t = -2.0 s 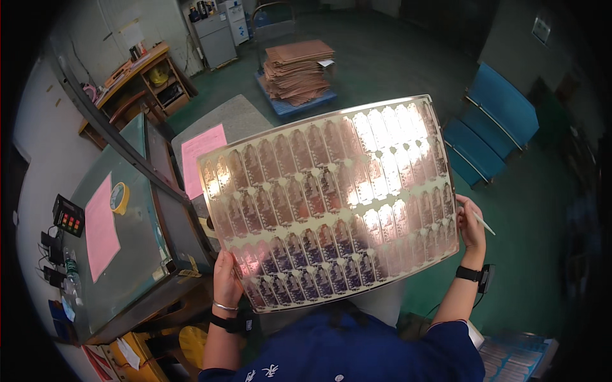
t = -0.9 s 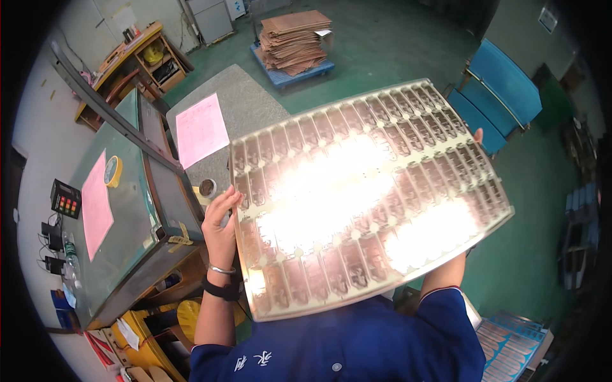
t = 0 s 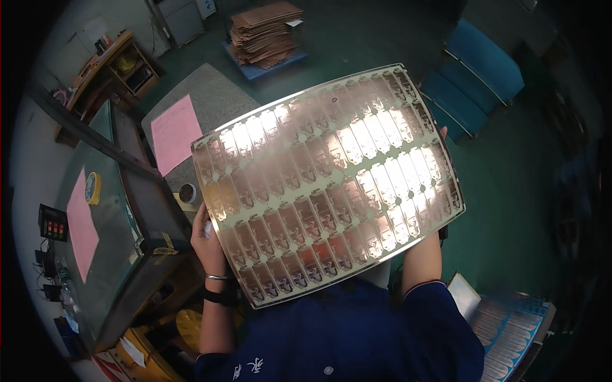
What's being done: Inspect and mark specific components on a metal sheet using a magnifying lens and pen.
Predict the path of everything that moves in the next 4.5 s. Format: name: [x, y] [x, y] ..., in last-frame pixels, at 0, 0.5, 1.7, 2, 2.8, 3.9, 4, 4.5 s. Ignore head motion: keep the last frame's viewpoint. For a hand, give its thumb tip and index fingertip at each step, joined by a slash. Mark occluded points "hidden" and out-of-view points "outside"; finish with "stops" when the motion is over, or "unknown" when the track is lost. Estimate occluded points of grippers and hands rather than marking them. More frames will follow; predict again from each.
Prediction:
copper-patterned metal sheet: [328, 183] [323, 178] [371, 117] [322, 191] [311, 196] [312, 200] stops
white pen tool: hidden hidden [494, 96] [406, 121] [301, 279] [325, 269] [325, 264] [320, 269]
crumpled white tissue: [208, 229] [217, 242] [251, 243] [261, 264] [282, 276] [308, 262] [309, 253] [305, 261]
left hand: [215, 219]/[202, 203] [208, 223]/[210, 208] [243, 233]/[247, 215] [255, 248]/[263, 246] [263, 269]/[283, 248] [286, 260]/[298, 254] stops
right hand: [442, 137]/[416, 121] [439, 137]/[410, 121] [466, 77]/[457, 75] [380, 132]/[377, 132] [287, 286]/[283, 273] [316, 260]/[313, 254] [317, 256]/[314, 250] [312, 266]/[307, 262]

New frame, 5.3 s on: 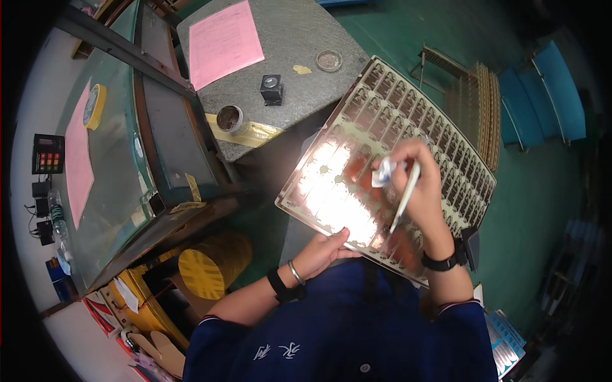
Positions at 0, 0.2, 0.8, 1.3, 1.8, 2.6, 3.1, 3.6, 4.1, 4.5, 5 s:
white pen tool: [405, 195] [357, 111] [275, 78] [436, 231] [388, 249] [269, 306] [246, 286] [318, 253] [509, 187] [542, 241] [434, 332]
black folding magnifier: [272, 90] [272, 90] [266, 67] [414, 208] [368, 233] [374, 235] stops
crumpled white tissue: [383, 172] [342, 101] hidden hidden hidden hidden hidden hidden [524, 194] hidden hidden
left hand: [346, 229]/[358, 223] [346, 229]/[361, 225] [335, 230]/[352, 229] [330, 224]/[345, 221] [308, 225]/[312, 234] [178, 249]/[222, 226] [259, 325]/[281, 349] [294, 283]/[307, 284] [277, 342]/[278, 342] [262, 341]/[262, 341] unknown
right hand: [388, 163]/[389, 159] [338, 93]/[332, 86] [263, 80]/[269, 57] [410, 224]/[424, 185] [365, 255]/[374, 220] [248, 317]/[233, 291] [258, 307]/[243, 310] [310, 248]/[300, 237] [512, 152]/[517, 135] [551, 215]/[554, 202] [436, 331]/[428, 327]

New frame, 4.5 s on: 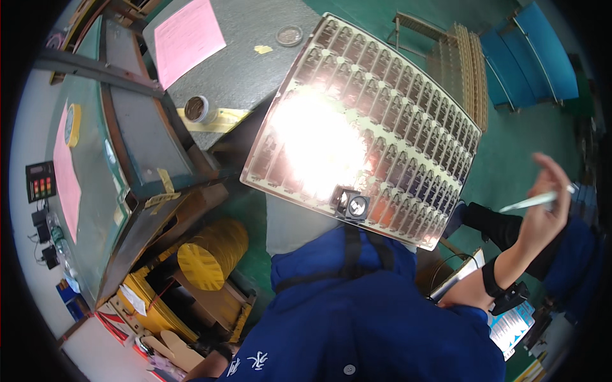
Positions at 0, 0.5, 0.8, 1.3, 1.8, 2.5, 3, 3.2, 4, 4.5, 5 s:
white pen tool: [537, 200] [435, 302] [441, 291] [452, 265] [432, 159] [422, 180] [434, 183] [457, 138] [328, 210] [360, 138] [336, 10]
crumpled white tissue: hidden hidden hidden hidden hidden hidden [416, 163] [435, 146] [353, 169] [301, 184] [301, 170]
right hand: [544, 170]/[546, 156] [436, 301]/[428, 297] [429, 338]/[421, 336] [440, 256]/[431, 255] [423, 122]/[414, 104] [416, 143]/[409, 128] [426, 143]/[416, 128] [450, 116]/[421, 109] [298, 211]/[278, 192] [318, 156]/[311, 168] [308, 19]/[310, 25]

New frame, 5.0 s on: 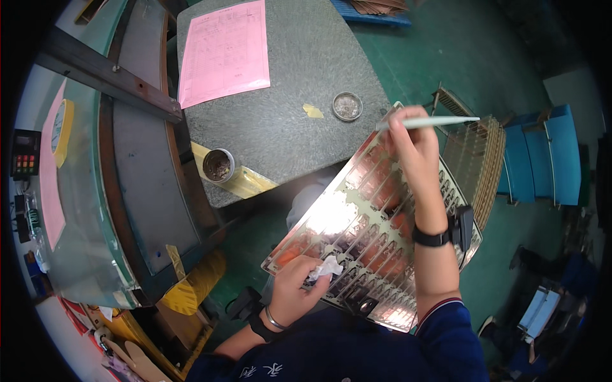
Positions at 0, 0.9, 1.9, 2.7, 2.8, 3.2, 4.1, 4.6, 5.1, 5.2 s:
copper-patterned metal sheet: [378, 220] [378, 220] [378, 220] [378, 220] [378, 220] [378, 220] [379, 216] [375, 220] [361, 233] [360, 236]
white pen tool: [428, 121] [393, 94] [390, 95] [390, 93] [390, 93] [439, 97] [446, 263] [440, 264] [419, 282] [418, 287]
crumpled white tissue: [326, 268] [341, 269] [344, 272] [343, 272] [342, 273] [296, 269] [319, 309] stops
left hand: [326, 274]/[320, 264] [334, 276]/[332, 261] [337, 277]/[334, 262] [337, 279]/[334, 261] [336, 280]/[333, 262] [300, 271]/[297, 256] [333, 312]/[333, 314] [331, 308]/[329, 316] stops
right hand: [395, 117]/[393, 122] [363, 103]/[367, 102] [363, 103]/[367, 101] [361, 102]/[366, 101] [362, 101]/[367, 101] [411, 91]/[409, 90] [446, 255]/[437, 257] [431, 262]/[424, 261] [394, 287]/[396, 283] [392, 291]/[394, 287]

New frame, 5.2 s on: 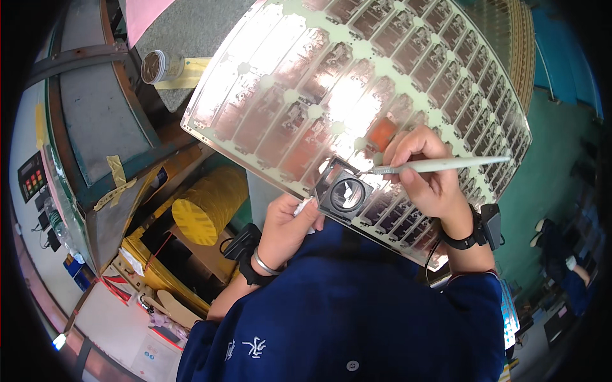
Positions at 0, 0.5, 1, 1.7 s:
white pen tool: [437, 164] [427, 182] [425, 182] [439, 174]
right hand: [395, 170]/[397, 163] [383, 185]/[389, 174] [382, 185]/[388, 174] [404, 174]/[401, 169]

